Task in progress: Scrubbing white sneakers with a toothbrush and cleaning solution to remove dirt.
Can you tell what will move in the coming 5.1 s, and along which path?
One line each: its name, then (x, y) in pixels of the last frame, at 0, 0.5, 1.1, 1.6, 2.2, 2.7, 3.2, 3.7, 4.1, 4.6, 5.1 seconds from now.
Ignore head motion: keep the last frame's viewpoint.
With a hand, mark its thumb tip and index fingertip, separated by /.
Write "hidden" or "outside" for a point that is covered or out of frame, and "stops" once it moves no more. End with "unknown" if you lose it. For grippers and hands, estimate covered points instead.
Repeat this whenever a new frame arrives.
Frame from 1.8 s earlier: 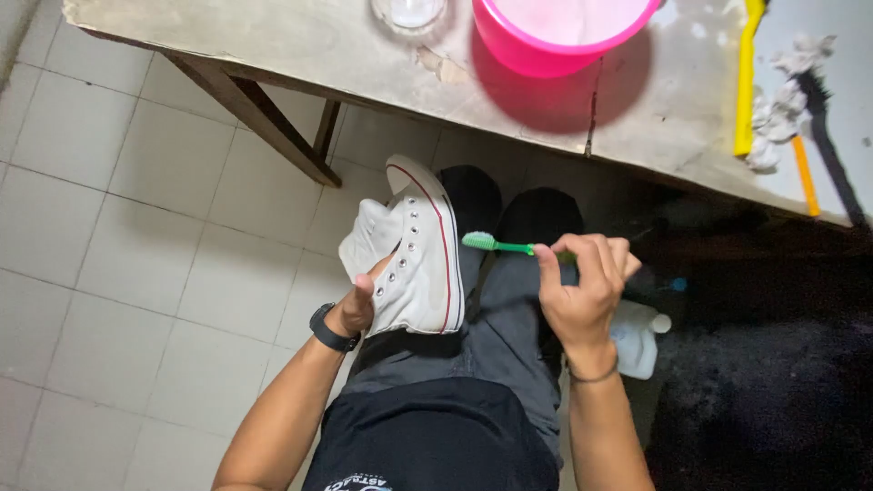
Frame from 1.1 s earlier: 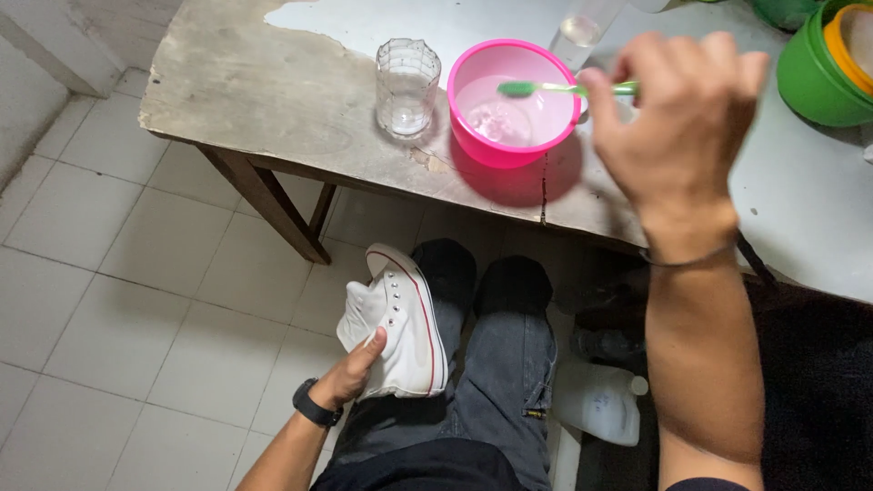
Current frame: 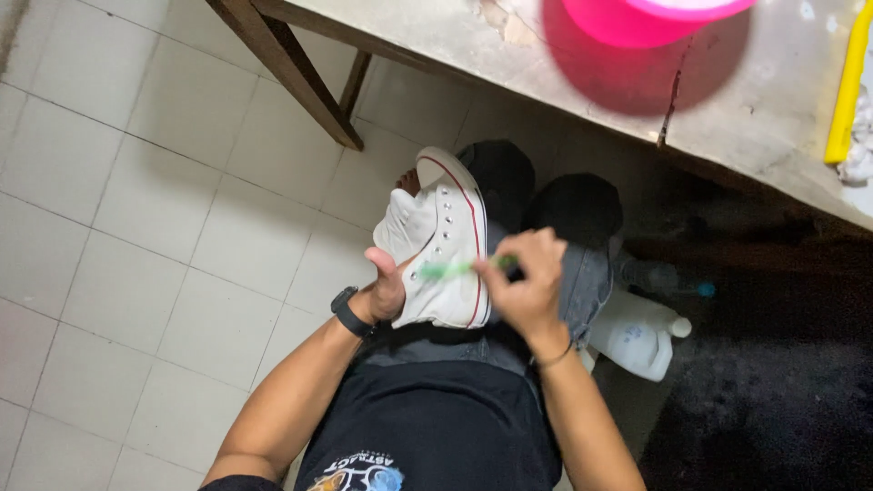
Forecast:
green toothbrush: (468, 267) (474, 258) (460, 269) (460, 270) (455, 276) (465, 269) (501, 237) (504, 232) (475, 254) (498, 240) (500, 242)
left hand: (360, 262)/(469, 238) (381, 294)/(474, 244) (395, 306)/(476, 227) (396, 305)/(474, 232) (396, 308)/(477, 230) (392, 299)/(474, 219) (393, 307)/(476, 239) (394, 308)/(474, 228) (398, 307)/(479, 231) (368, 282)/(478, 229) (356, 260)/(470, 225)
right hand: (471, 258)/(498, 262) (481, 253)/(503, 262) (466, 263)/(492, 271) (468, 264)/(493, 273) (462, 271)/(490, 279) (470, 263)/(496, 274) (505, 235)/(530, 247) (510, 230)/(534, 241) (484, 250)/(511, 260) (507, 235)/(527, 243) (507, 237)/(529, 243)

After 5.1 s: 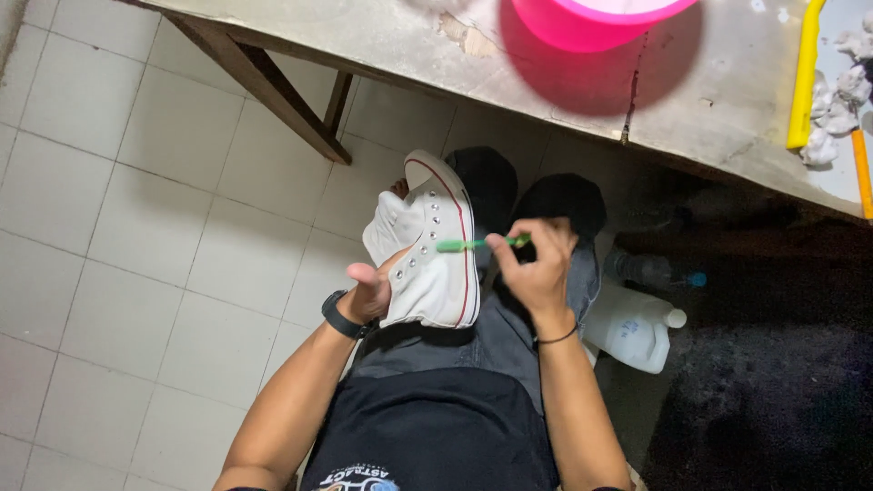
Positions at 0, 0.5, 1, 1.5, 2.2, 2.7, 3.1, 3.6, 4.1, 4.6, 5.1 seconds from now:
green toothbrush: (483, 244) (461, 267) (705, 96) outside (491, 255) (447, 277) (485, 249) (475, 255) (470, 260) (453, 275) (446, 281)
left hand: (341, 272)/(453, 230) (339, 268)/(455, 233) (429, 241)/(431, 269) (452, 272)/(395, 270) (426, 358)/(435, 246) (454, 366)/(459, 256) (452, 370)/(457, 260) (457, 374)/(450, 274) (461, 375)/(457, 272) (455, 363)/(453, 257) (456, 361)/(462, 252)
right hand: (490, 238)/(512, 243) (466, 256)/(492, 260) (736, 78)/(807, 127) outside (498, 243)/(529, 243) (449, 269)/(483, 273) (493, 244)/(518, 253) (481, 248)/(507, 257) (478, 252)/(504, 263) (459, 265)/(489, 271) (452, 273)/(482, 280)

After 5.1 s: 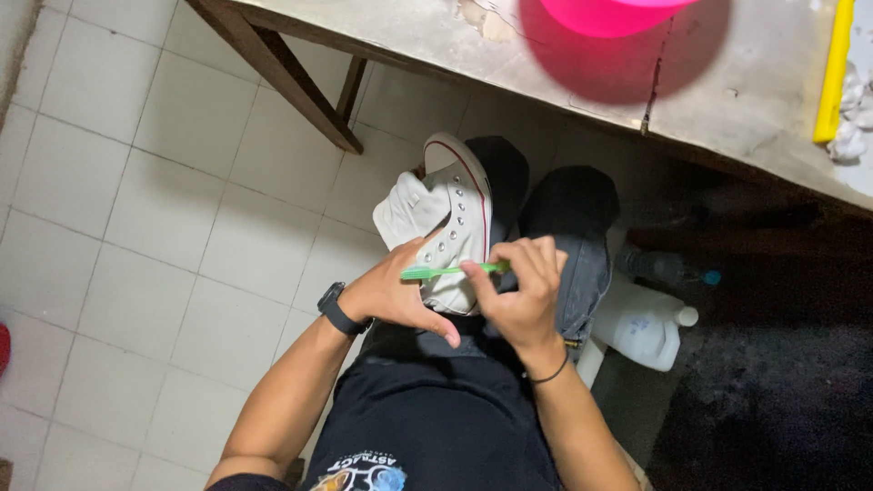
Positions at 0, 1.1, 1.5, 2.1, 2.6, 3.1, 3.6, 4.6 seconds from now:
white high-top sneaker: (445, 228) (446, 228) (447, 231) (445, 229) (445, 231) (443, 227) (442, 240) (445, 247)
green toothbrush: (456, 270) (463, 261) (497, 238) (501, 235) (481, 251) (460, 265) (496, 239) (476, 255)
left hand: (464, 350)/(472, 242) (461, 354)/(468, 228) (462, 357)/(474, 231) (461, 351)/(472, 227) (464, 356)/(474, 243) (453, 344)/(464, 248) (350, 231)/(465, 228) (355, 232)/(470, 206)
right hand: (462, 262)/(492, 270) (473, 255)/(501, 264) (503, 234)/(528, 247) (508, 231)/(529, 245) (488, 242)/(509, 255) (464, 256)/(491, 262) (501, 231)/(524, 241) (483, 245)/(509, 252)

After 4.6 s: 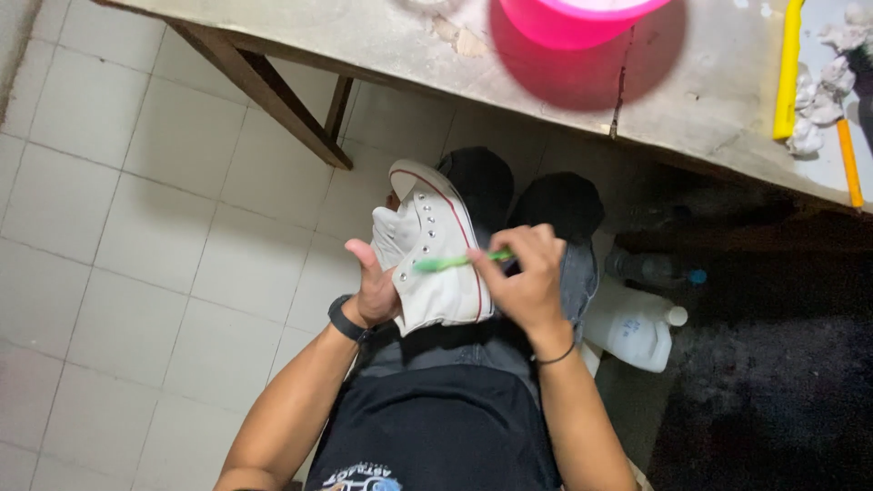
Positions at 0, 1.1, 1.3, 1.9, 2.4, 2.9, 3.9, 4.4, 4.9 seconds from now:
white high-top sneaker: (431, 254) (429, 251) (427, 247) (428, 249) (426, 247) (428, 248) (417, 230) (425, 245) (418, 238)
green toothbrush: (462, 261) (474, 250) (451, 259) (454, 269) (447, 272) (477, 245) (565, 234) outside outside
left hand: (343, 242)/(454, 213) (345, 249)/(460, 231) (356, 254)/(472, 239) (359, 273)/(467, 242) (345, 257)/(459, 239) (342, 245)/(462, 225) (328, 220)/(421, 185) (436, 246)/(450, 220) (442, 275)/(442, 265)
right hand: (469, 250)/(494, 257) (482, 242)/(504, 255) (457, 252)/(485, 259) (461, 259)/(487, 267) (452, 264)/(480, 268) (485, 238)/(506, 248) (575, 229)/(606, 248) outside outside

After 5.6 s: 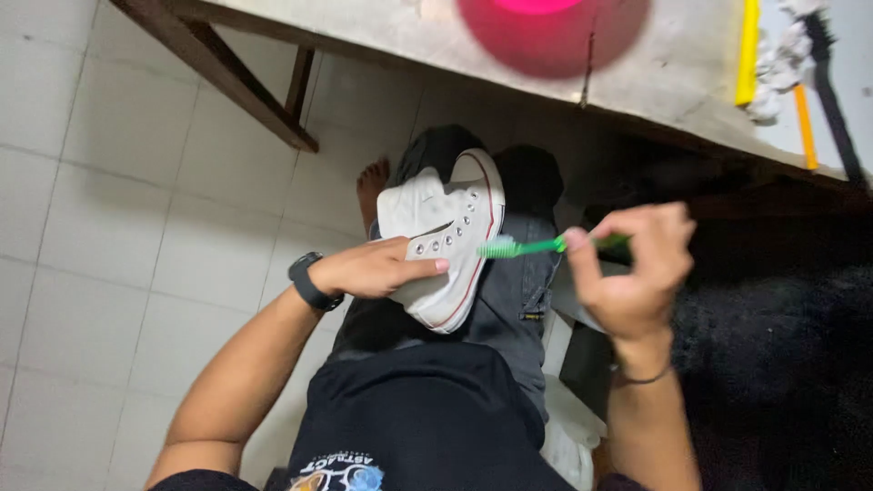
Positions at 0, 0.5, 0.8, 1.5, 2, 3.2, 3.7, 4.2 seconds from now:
white high-top sneaker: (445, 240) (439, 245) (440, 240) (431, 209) (427, 214) (445, 240) (443, 242) (427, 255)
green toothbrush: (551, 245) (480, 264) (483, 262) (522, 234) (528, 235) (537, 251) (540, 257) (531, 243)
left hand: (438, 267)/(429, 283) (426, 240)/(445, 266) (423, 223)/(454, 251) (412, 217)/(455, 192) (411, 225)/(451, 199) (450, 254)/(486, 236) (456, 265)/(479, 239) (456, 316)/(468, 297)
right hand: (575, 226)/(595, 241) (482, 257)/(512, 256) (487, 253)/(515, 256) (528, 230)/(557, 248) (530, 233)/(559, 252) (538, 247)/(559, 264) (542, 254)/(562, 271) (533, 237)/(553, 255)

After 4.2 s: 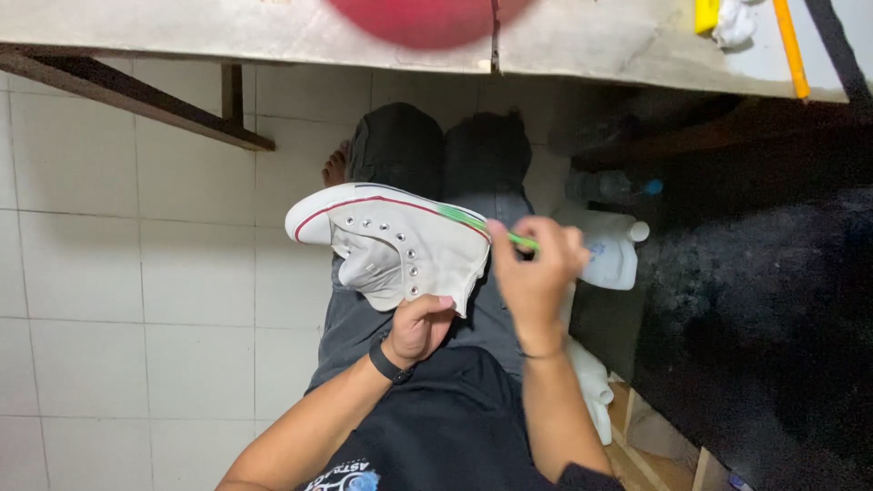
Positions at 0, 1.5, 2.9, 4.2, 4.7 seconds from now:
white high-top sneaker: (398, 245) (397, 242) (363, 265) (397, 247) (410, 248)
green toothbrush: (490, 228) (489, 231) outside (491, 261) (521, 259)
left hand: (439, 305)/(449, 283) (445, 303)/(448, 240) (345, 295)/(366, 225) (412, 299)/(423, 241) (428, 285)/(443, 237)
right hand: (491, 221)/(516, 238) (488, 227)/(518, 242) outside (493, 251)/(524, 256) (527, 251)/(545, 261)

